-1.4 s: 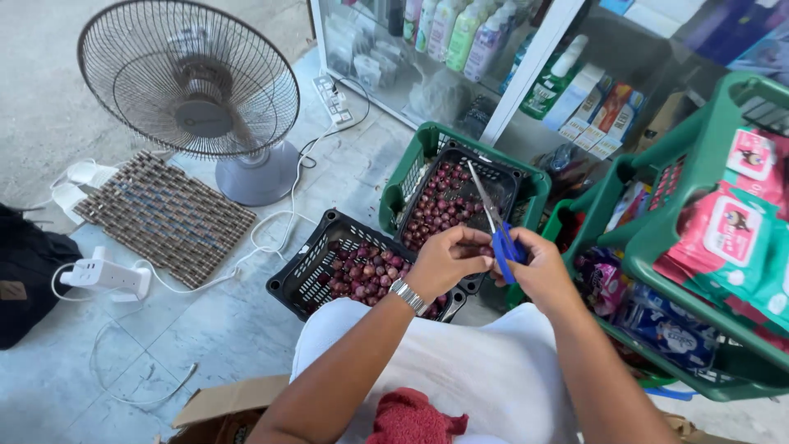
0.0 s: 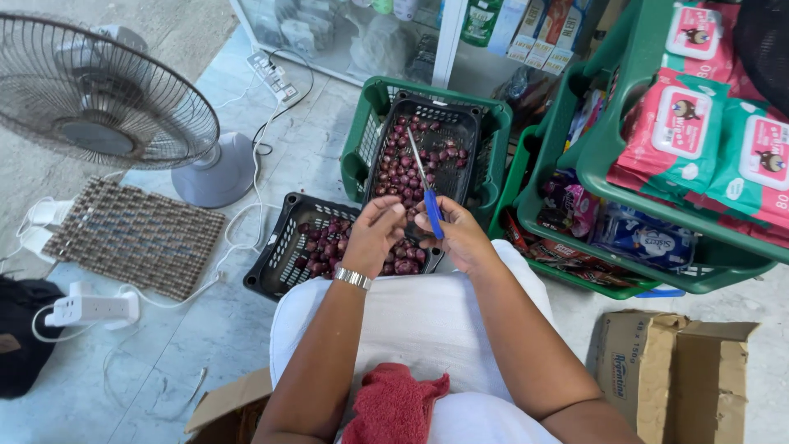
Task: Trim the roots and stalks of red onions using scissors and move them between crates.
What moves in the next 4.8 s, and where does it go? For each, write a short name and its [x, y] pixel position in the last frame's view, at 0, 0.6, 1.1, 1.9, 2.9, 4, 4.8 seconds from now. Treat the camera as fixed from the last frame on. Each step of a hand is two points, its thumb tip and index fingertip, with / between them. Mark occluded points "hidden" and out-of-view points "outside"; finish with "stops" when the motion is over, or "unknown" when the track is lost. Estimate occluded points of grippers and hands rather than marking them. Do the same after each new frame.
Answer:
blue-handled scissors: [427, 191] [399, 222] [400, 220] [429, 196] [444, 154] [422, 217] [426, 162]
small red onion: [409, 216] [367, 203] [374, 194] [372, 205] hidden hidden hidden
left hand: [399, 211]/[399, 202] [359, 196]/[358, 181] [367, 198]/[368, 184] [368, 202]/[368, 190] [418, 206]/[412, 196] [411, 208]/[407, 196] [406, 203]/[404, 185]
right hand: [419, 217]/[422, 209] [396, 255]/[404, 240] [397, 245]/[402, 242] [418, 217]/[425, 223] [444, 195]/[451, 163] [440, 231]/[431, 215] [428, 184]/[427, 174]

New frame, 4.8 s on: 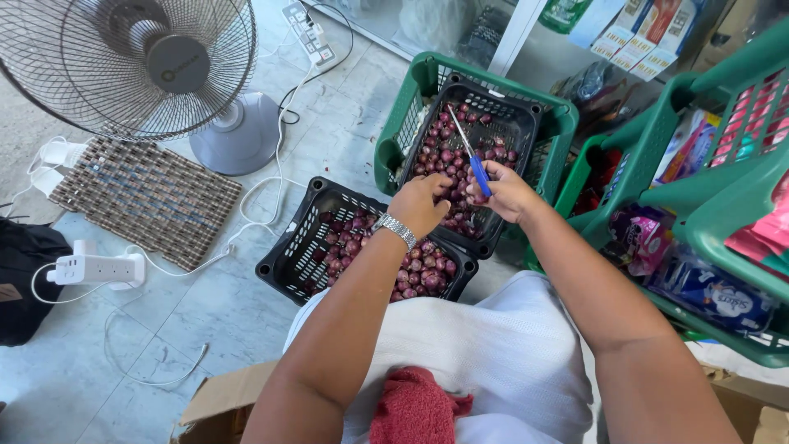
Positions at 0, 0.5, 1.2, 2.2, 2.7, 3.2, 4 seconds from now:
blue-handled scissors: [473, 159] [457, 123] [511, 124] [501, 126] [505, 124] [484, 144] [459, 168]
small red onion: hidden [446, 167] [476, 166] [471, 169] [468, 162] [434, 140] [426, 140]
left hand: [448, 206]/[448, 185] [460, 176]/[452, 151] [470, 176]/[474, 156] [460, 157]/[470, 174] [452, 152]/[466, 167] [423, 146]/[435, 139] [416, 143]/[425, 133]
right hand: [471, 184]/[472, 173] [457, 162]/[462, 144] [492, 163]/[506, 146] [485, 166]/[499, 151] [488, 166]/[497, 144] [476, 177]/[487, 166] [453, 192]/[459, 183]

